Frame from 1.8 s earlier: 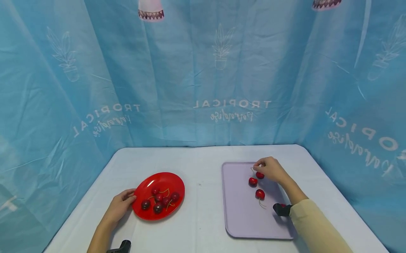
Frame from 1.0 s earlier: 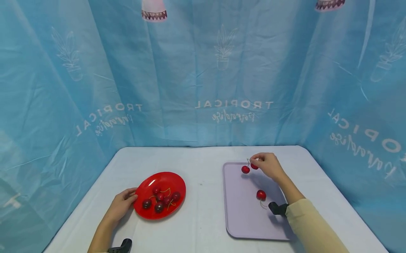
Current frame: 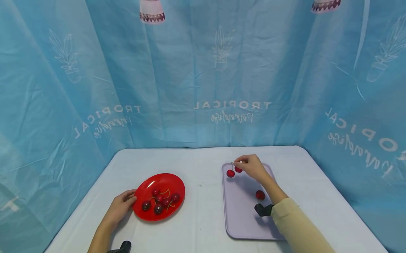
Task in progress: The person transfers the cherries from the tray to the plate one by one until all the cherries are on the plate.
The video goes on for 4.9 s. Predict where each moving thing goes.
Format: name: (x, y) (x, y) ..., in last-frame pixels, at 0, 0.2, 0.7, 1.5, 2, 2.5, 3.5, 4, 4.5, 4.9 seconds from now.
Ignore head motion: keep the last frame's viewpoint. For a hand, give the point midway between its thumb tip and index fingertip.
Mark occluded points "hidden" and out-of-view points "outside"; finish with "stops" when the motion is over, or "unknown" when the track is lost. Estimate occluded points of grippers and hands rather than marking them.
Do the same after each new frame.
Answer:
pair of red cherries joined at the stem: (234, 171) (232, 171) (227, 174) (216, 176) (207, 177) (202, 176) (187, 178) (177, 183) (168, 189) (167, 189)
right hand: (235, 164) (233, 164) (228, 166) (217, 169) (207, 170) (203, 169) (187, 171) (176, 176) (170, 181) (168, 185)

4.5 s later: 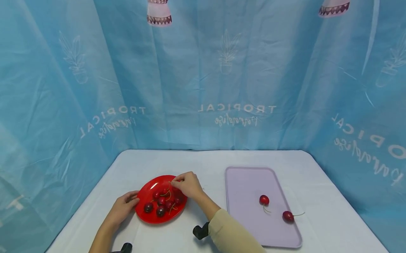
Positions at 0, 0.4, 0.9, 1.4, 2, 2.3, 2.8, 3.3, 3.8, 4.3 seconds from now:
right hand: (173, 183) (172, 187) (170, 188) (179, 187) (189, 188) (196, 189) (205, 190) (213, 188) (224, 190) (233, 190)

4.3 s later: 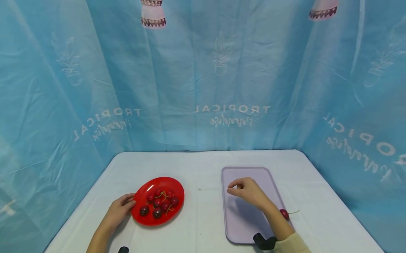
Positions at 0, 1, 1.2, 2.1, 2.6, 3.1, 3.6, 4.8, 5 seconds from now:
bright red cherry: (260, 199) (260, 199) (260, 199) (260, 199) (260, 199) (260, 199) (260, 198) (247, 196) (245, 195)
right hand: (229, 190) (251, 192) (254, 195) (264, 206) (266, 213) (267, 215) (264, 211) (253, 199) (252, 198)

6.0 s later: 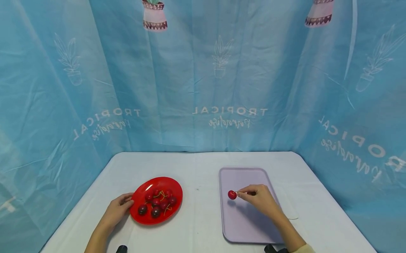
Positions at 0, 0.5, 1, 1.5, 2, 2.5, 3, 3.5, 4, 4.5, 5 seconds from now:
bright red cherry: (232, 195) (225, 193) (220, 192) (214, 191) (206, 189) (198, 190) (191, 190) (184, 192) (177, 193) (172, 193) (172, 193)
right hand: (239, 194) (232, 192) (226, 192) (221, 190) (212, 189) (204, 189) (196, 187) (189, 190) (180, 190) stops

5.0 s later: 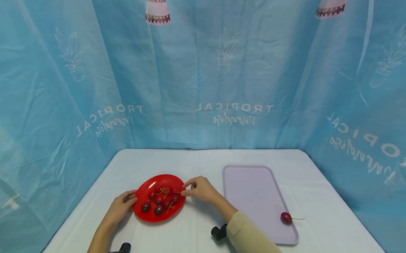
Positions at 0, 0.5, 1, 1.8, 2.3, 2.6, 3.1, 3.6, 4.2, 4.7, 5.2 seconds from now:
right hand: (183, 191) (192, 189) (199, 190) (215, 190) (225, 191) (230, 190) (237, 191) (245, 193) (252, 190) (261, 192) (271, 196)

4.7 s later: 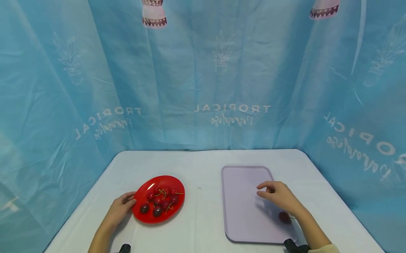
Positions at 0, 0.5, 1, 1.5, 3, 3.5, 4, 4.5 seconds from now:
right hand: (258, 192) (268, 196) (279, 200) (288, 206) (292, 210) (285, 203) (280, 203) (280, 201)

